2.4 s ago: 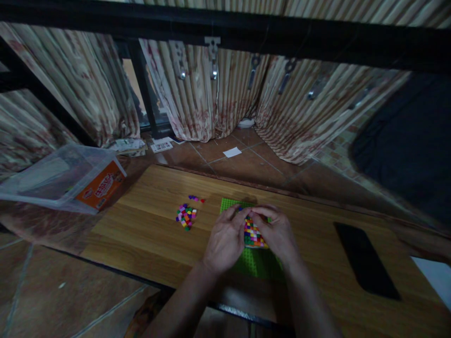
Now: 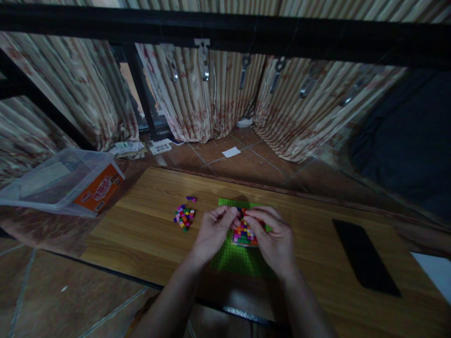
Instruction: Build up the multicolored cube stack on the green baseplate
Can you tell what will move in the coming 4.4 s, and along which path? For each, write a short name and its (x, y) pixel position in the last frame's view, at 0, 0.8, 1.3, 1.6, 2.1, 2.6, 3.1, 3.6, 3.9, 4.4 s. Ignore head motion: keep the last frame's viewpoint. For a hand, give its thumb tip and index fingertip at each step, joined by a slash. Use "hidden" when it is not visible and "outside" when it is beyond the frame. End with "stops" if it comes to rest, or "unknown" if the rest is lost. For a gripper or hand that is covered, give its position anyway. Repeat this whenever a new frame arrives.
small magenta cube: (195, 199) (195, 199) (195, 199) (195, 199) (206, 201) (218, 203) (231, 206) (243, 211) stops
left hand: (238, 209)/(240, 221) (235, 215)/(239, 206) (236, 216)/(241, 207) (236, 217)/(240, 207) (201, 203)/(206, 196) (192, 202)/(198, 201) (231, 209)/(234, 206) (242, 214)/(247, 212) (242, 213)/(245, 208) (243, 211)/(243, 205)
right hand: (248, 218)/(244, 215) (246, 214)/(247, 213) (243, 213)/(246, 209) (243, 213)/(245, 209) (260, 207)/(258, 205) (260, 208)/(258, 208) (262, 207)/(259, 206) (258, 209)/(255, 206) (253, 211)/(251, 207) (248, 212)/(247, 207)

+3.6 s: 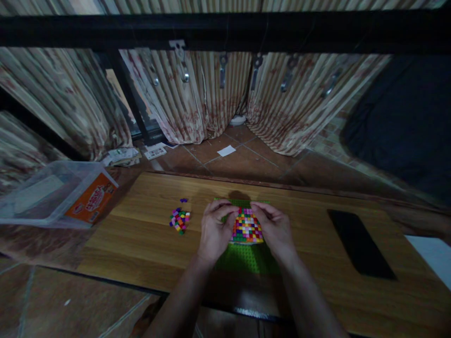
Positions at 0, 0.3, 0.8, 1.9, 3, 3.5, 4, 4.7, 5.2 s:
small purple cube: (185, 200) (185, 200) (185, 200) (185, 200) (185, 200) (185, 200) hidden hidden (221, 205)
right hand: (252, 206)/(249, 204) (247, 209)/(245, 205) (243, 210)/(242, 205) (242, 209)/(239, 208) (245, 210)/(239, 210) (247, 207)/(241, 207) (256, 202)/(253, 204) stops

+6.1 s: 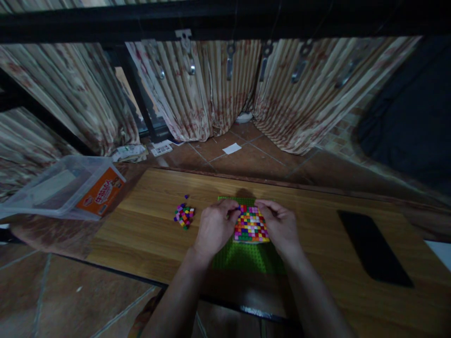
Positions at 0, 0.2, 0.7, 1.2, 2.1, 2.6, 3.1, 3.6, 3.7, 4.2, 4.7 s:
small dark purple cube: (187, 196) (187, 196) (187, 196) (187, 196) (210, 200) (224, 203) (235, 209) (236, 207) (237, 208) hidden hidden
left hand: (237, 212)/(240, 210) (236, 212)/(240, 207) (235, 212)/(239, 203) (235, 212)/(241, 203) (188, 196)/(188, 199) (223, 203)/(226, 203) (233, 211)/(236, 207) (232, 213)/(232, 204) (231, 215)/(232, 204) (233, 218)/(235, 202) (208, 211)/(212, 199)
right hand: (258, 203)/(254, 203) (256, 203)/(253, 202) (244, 207)/(245, 201) (243, 207)/(240, 206) (247, 206)/(247, 202) (252, 202)/(249, 201) (251, 202)/(248, 201) (247, 205)/(246, 200) (244, 204)/(245, 200) (240, 205)/(239, 205) (241, 204)/(243, 204)

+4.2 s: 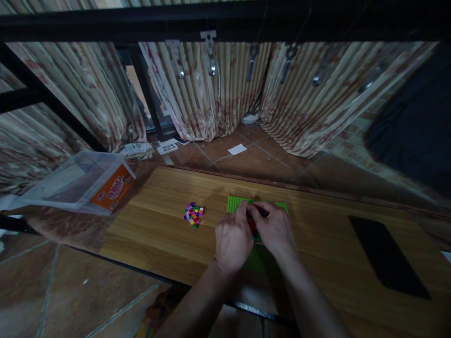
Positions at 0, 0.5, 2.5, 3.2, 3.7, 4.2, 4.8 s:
pile of loose colored cubes: (194, 214) (194, 214) (218, 221) (212, 221) stops
small white cube: hidden hidden (221, 211) hidden hidden (239, 205) (253, 211)
left hand: (244, 219)/(245, 203) (218, 210)/(222, 198) (219, 210)/(221, 212) unknown

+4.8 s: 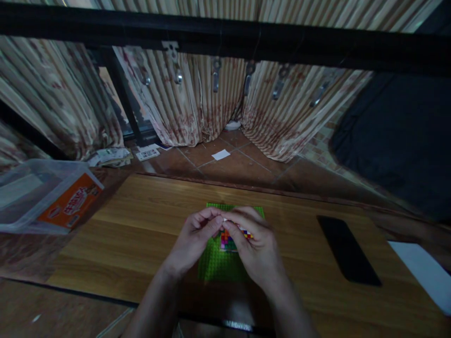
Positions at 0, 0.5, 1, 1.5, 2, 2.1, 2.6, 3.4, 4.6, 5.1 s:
small white cube: (225, 220) (233, 222) (248, 211) (235, 214) stops
left hand: (224, 219)/(229, 222) (234, 218)/(233, 231) (220, 211)/(222, 217) (224, 215)/(229, 209) (225, 215)/(230, 210) (225, 216)/(230, 210) (225, 216)/(230, 211) (225, 216)/(231, 211) (183, 225)/(195, 220) (183, 234)/(189, 229)
right hand: (229, 223)/(217, 213) (235, 226)/(228, 221) (250, 216)/(246, 211) (237, 215)/(236, 213) (237, 215)/(233, 213) (237, 214)/(234, 213) (236, 214)/(233, 213) (236, 213)/(232, 214) (244, 214)/(240, 213) (242, 216)/(239, 214)

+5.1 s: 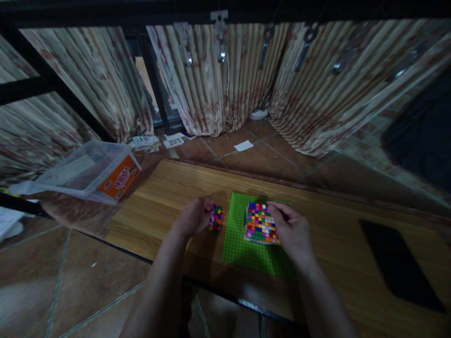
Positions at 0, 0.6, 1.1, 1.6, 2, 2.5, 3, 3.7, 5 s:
small pink cube: hidden hidden (212, 207) (253, 211) (260, 212) (260, 215) (270, 209) (267, 208) hidden
left hand: (208, 216)/(214, 213) (205, 208)/(214, 205) (211, 207)/(216, 208) (253, 212)/(253, 208) (261, 215)/(260, 211) (264, 212)/(263, 213) (246, 200)/(244, 198) (254, 204)/(260, 201) (211, 206)/(219, 204)
right hand: (270, 206)/(266, 205) (269, 207)/(265, 205) (269, 207)/(264, 205) (262, 218)/(258, 211) (262, 220)/(258, 215) (263, 221)/(258, 215) (272, 212)/(270, 210) (264, 208)/(265, 204) (279, 207)/(278, 204)

